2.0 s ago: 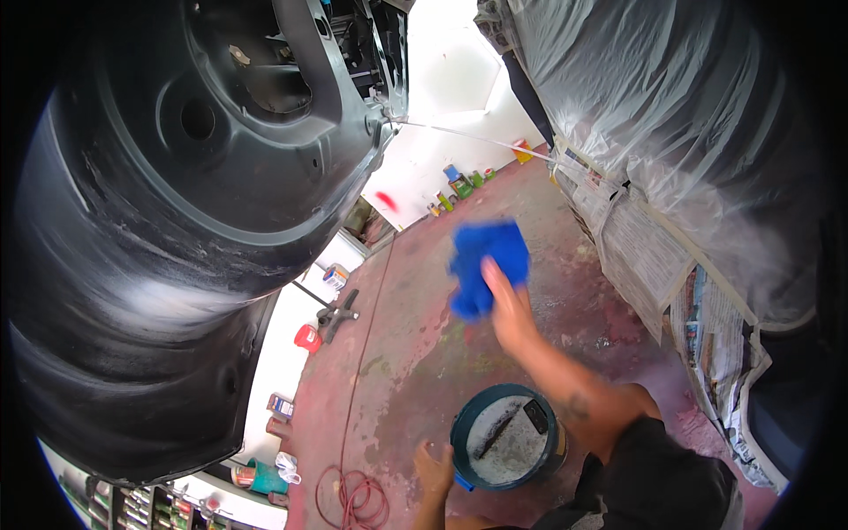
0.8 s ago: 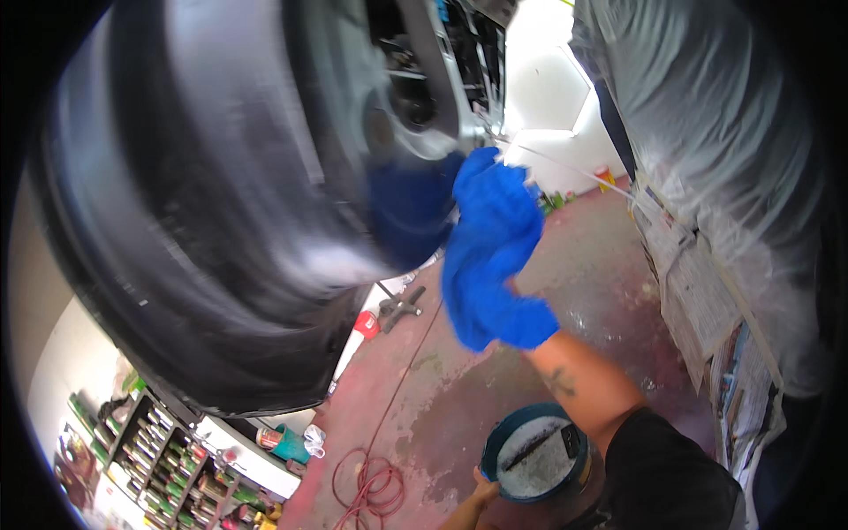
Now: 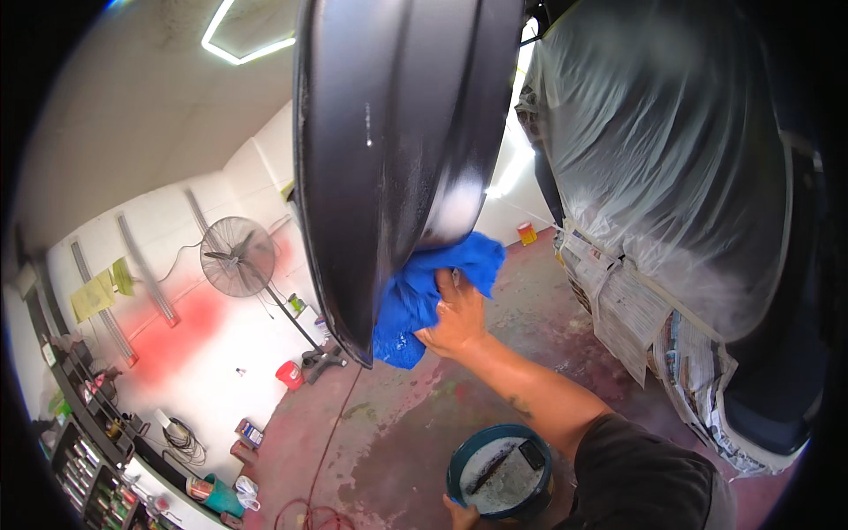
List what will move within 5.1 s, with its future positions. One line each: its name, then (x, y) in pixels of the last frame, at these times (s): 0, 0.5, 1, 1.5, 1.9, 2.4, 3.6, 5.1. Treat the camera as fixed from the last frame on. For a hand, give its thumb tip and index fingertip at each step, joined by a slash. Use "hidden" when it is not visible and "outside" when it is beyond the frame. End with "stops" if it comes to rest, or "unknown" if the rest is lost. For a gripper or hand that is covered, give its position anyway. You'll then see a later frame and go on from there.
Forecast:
blue microfiber cloth: (427, 289) (433, 113) (539, 318) (304, 209) (383, 316) (391, 271) (419, 274) (402, 282)
teal bucket with yellow label: (500, 474) (506, 471) (499, 470) (490, 475) (482, 488) (490, 491) (500, 484) (488, 486)
left hand: (472, 502)/(441, 492) (470, 500)/(438, 491) (474, 502)/(442, 492) (469, 507)/(437, 496) (469, 518)/(432, 504) (475, 521)/(441, 507) (474, 522)/(439, 505) (473, 513)/(438, 499)
right hand: (407, 301)/(427, 267) (392, 108)/(429, 10) (479, 297)/(515, 224) (402, 231)/(426, 187) (356, 297)/(362, 272) (367, 267)/(370, 254) (385, 264)/(384, 260) (374, 307)/(371, 306)

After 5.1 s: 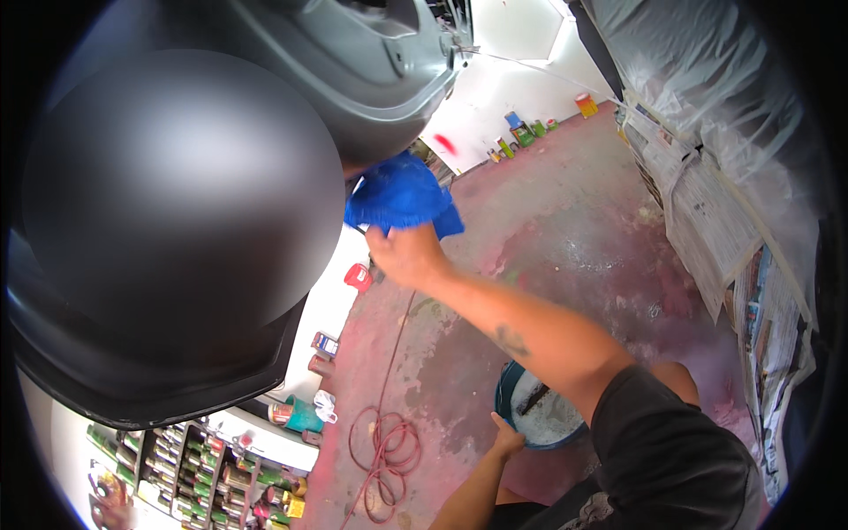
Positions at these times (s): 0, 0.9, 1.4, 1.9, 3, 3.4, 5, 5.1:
blue microfiber cloth: (401, 196) (539, 335) (386, 169) (489, 403) (441, 174) (467, 339) (679, 208) (721, 213)
teal bucket with yellow label: (541, 404) (558, 398) (560, 390) (591, 357) (558, 391) (558, 400) (559, 393) (556, 394)
left hand: (522, 435)/(490, 415) (532, 433)/(499, 413) (537, 426)/(500, 411) (531, 429)/(497, 412) (529, 429)/(497, 409) (535, 427)/(505, 407) stops
right hand: (370, 235)/(368, 233) (525, 318)/(524, 288) (377, 106)/(381, 81) (455, 366)/(446, 338) (418, 104)/(396, 117) (454, 337)/(444, 339) (609, 236)/(603, 211) (620, 235)/(613, 208)

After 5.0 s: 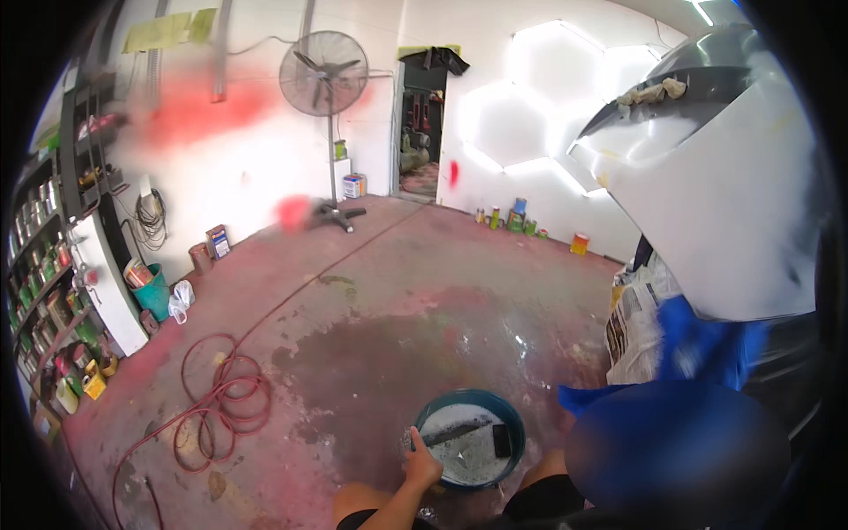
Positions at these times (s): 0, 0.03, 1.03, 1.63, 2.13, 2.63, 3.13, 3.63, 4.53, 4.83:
blue microfiber cloth: (702, 351) (720, 364) (546, 412) (575, 188) (622, 217) (638, 368) (441, 437) (458, 442) (422, 442) (339, 449)
teal bucket with yellow label: (468, 439) (465, 438) (466, 437) (464, 435) (472, 438) (461, 436) (450, 436) (463, 442) (418, 438) (337, 445)
left hand: (435, 461)/(407, 428) (434, 460)/(405, 427) (432, 460)/(406, 428) (428, 458)/(403, 426) (428, 461)/(405, 428) (422, 458)/(398, 436) (468, 442)/(459, 437) unknown
right hand: (657, 343)/(656, 328) (662, 346)/(661, 330) (583, 385)/(579, 369) (571, 155)/(578, 147) (591, 194)/(593, 185) (593, 355)/(596, 342) (476, 419)/(474, 426) (482, 414)/(484, 415) (419, 400)/(438, 407) (322, 409)/(349, 420)

